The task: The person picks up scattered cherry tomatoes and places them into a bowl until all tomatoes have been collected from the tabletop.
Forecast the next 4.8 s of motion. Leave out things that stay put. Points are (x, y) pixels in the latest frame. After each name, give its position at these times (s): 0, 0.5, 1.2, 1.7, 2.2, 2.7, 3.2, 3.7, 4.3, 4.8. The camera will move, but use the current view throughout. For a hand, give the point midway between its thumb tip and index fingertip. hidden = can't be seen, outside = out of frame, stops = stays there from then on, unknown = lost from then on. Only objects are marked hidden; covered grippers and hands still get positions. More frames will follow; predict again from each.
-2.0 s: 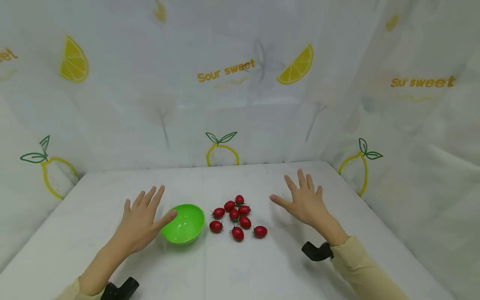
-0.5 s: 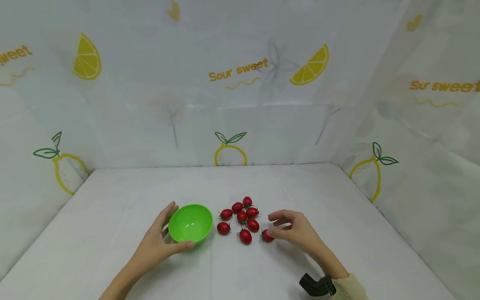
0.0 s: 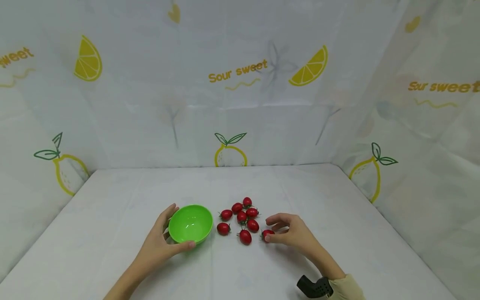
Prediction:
red cherry tomato: (268, 236) (268, 237) (268, 233) (265, 231) (241, 222) (204, 221) (198, 223) (189, 232) stops
right hand: (270, 231) (269, 238) (270, 236) (267, 232) (243, 225) (206, 225) (200, 225) (237, 212) (258, 226) (253, 230)

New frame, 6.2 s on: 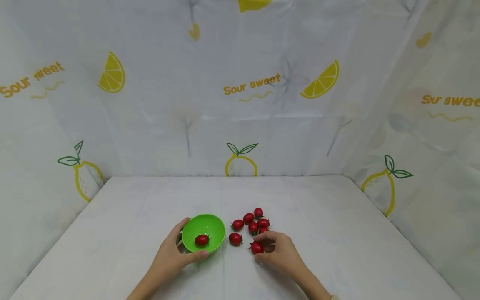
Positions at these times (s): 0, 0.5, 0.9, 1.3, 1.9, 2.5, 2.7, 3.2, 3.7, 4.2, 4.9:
red cherry tomato: (257, 247) (257, 248) (258, 246) (261, 239) (261, 237) (260, 235) (257, 235) (236, 223) (219, 223) (215, 222) (211, 240)
right hand: (259, 251) (259, 250) (261, 248) (263, 241) (264, 237) (263, 236) (260, 235) (240, 225) (221, 226) (217, 225) (245, 213)

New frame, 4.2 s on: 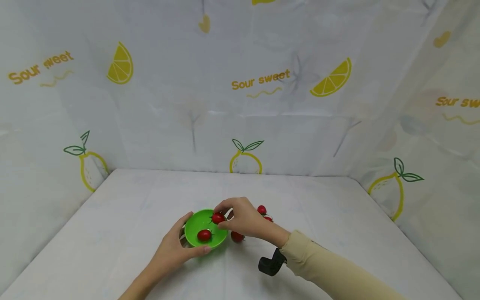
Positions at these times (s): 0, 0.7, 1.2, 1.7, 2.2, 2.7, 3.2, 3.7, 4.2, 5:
red cherry tomato: (218, 218) (213, 236) stops
right hand: (220, 221) (249, 210) (267, 219) (272, 218) (274, 220) (273, 226) (272, 228) (272, 231) stops

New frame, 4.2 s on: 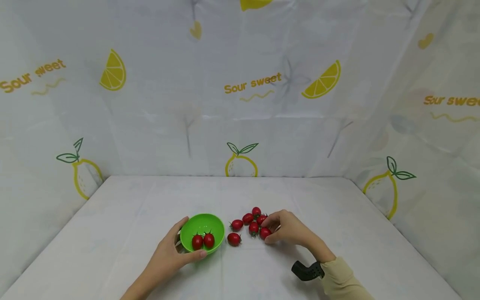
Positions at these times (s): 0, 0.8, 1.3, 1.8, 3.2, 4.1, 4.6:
red cherry tomato: (265, 233) (265, 231) (248, 225) (226, 223) (212, 231) (204, 245) (204, 245)
right hand: (269, 236) (268, 234) (252, 228) (230, 226) (214, 233) (214, 233) (220, 226)

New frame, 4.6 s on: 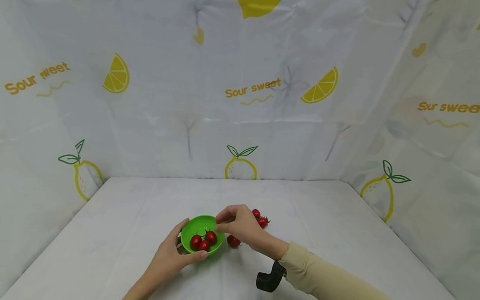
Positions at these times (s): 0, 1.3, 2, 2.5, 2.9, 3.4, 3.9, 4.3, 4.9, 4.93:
right hand: (220, 226) (267, 218) (276, 226) (270, 229) (263, 233) (257, 237) stops

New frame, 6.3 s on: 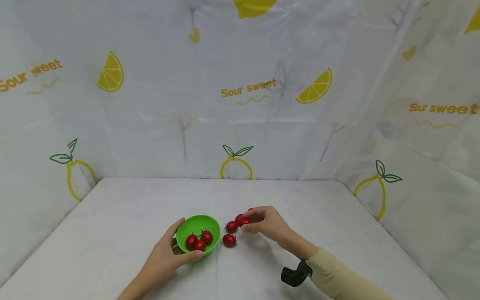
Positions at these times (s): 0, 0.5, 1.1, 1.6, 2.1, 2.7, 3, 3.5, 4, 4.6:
red cherry tomato: (245, 223) (222, 213) (214, 211) (216, 217) (216, 219) (213, 224) (209, 241) stops
right hand: (247, 224) (226, 215) (218, 213) (220, 218) (218, 221) (216, 225) (217, 223) (220, 218) (236, 214) (234, 234)

